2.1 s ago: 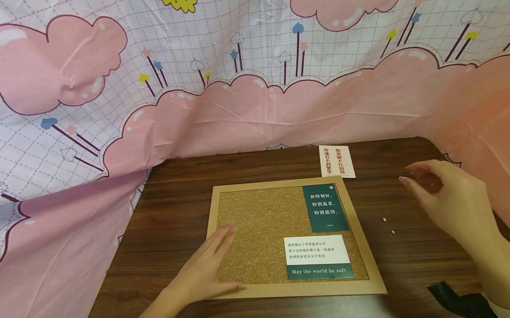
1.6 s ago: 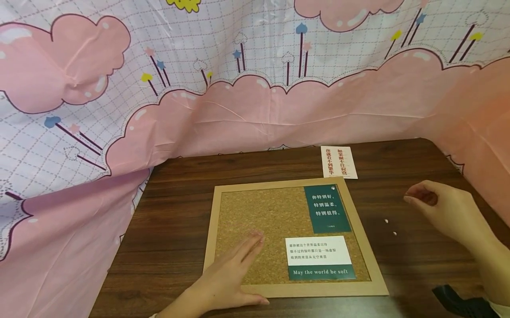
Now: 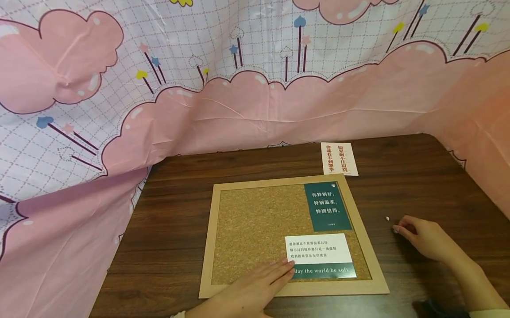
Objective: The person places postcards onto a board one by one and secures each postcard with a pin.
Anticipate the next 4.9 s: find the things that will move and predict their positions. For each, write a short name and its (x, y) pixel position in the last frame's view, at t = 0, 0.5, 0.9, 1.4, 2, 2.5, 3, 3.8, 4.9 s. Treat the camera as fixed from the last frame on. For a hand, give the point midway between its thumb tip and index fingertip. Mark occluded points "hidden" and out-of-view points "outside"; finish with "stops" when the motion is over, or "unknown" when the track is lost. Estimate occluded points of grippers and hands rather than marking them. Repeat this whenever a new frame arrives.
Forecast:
small white push pin: (395, 231) (395, 230) (396, 229) (391, 223) (385, 216) (377, 213) (359, 219) (341, 235) (336, 239)
right hand: (396, 229) (395, 229) (397, 228) (392, 221) (387, 214) (379, 212) (361, 218) (345, 234) (339, 239)

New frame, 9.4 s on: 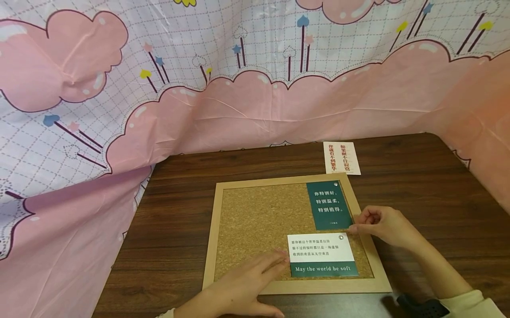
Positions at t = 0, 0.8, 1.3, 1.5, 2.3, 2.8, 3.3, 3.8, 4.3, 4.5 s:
left hand: (290, 285) (269, 275) (249, 274) (245, 273) stops
right hand: (357, 225) (365, 182) (360, 163) (356, 160) (344, 156) (344, 158) (341, 160) (341, 161) stops

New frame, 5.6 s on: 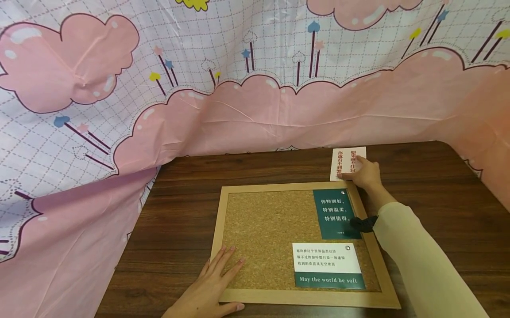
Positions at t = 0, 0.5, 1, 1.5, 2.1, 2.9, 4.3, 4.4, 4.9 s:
white postcard with red characters: (348, 163) (348, 165) (345, 161) (338, 163) (332, 165) (315, 189) (295, 212) stops
right hand: (351, 165) (349, 165) (349, 161) (346, 162) (340, 164) (323, 188) (304, 217) (304, 218) (303, 221)

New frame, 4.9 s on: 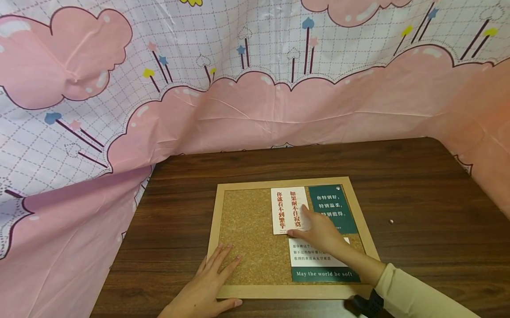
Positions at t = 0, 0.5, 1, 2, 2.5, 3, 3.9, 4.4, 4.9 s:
right hand: (299, 217) (299, 218) (298, 218) (294, 218) (297, 215) (304, 209) (364, 161) (398, 164) (411, 178)

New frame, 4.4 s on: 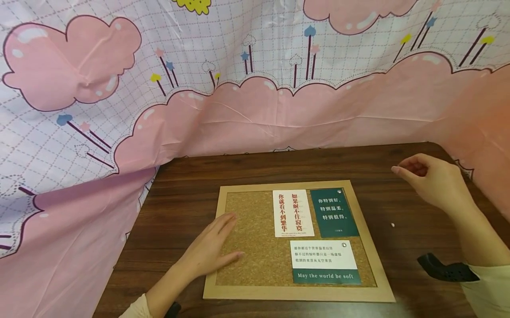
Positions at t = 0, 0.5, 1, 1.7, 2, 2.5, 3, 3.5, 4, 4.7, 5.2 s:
small white push pin: (393, 224) (393, 224) (393, 224) (393, 224) (393, 224) (391, 223) (390, 223) (389, 223) (388, 217) (356, 183) (327, 184)
left hand: (245, 232) (258, 233) (268, 230) (280, 240) (284, 246) (285, 249) stops
right hand: (398, 168) (411, 182) (406, 208) (396, 221) (396, 221) (393, 222) (392, 223) (393, 223) (390, 217) (360, 183) (331, 184)

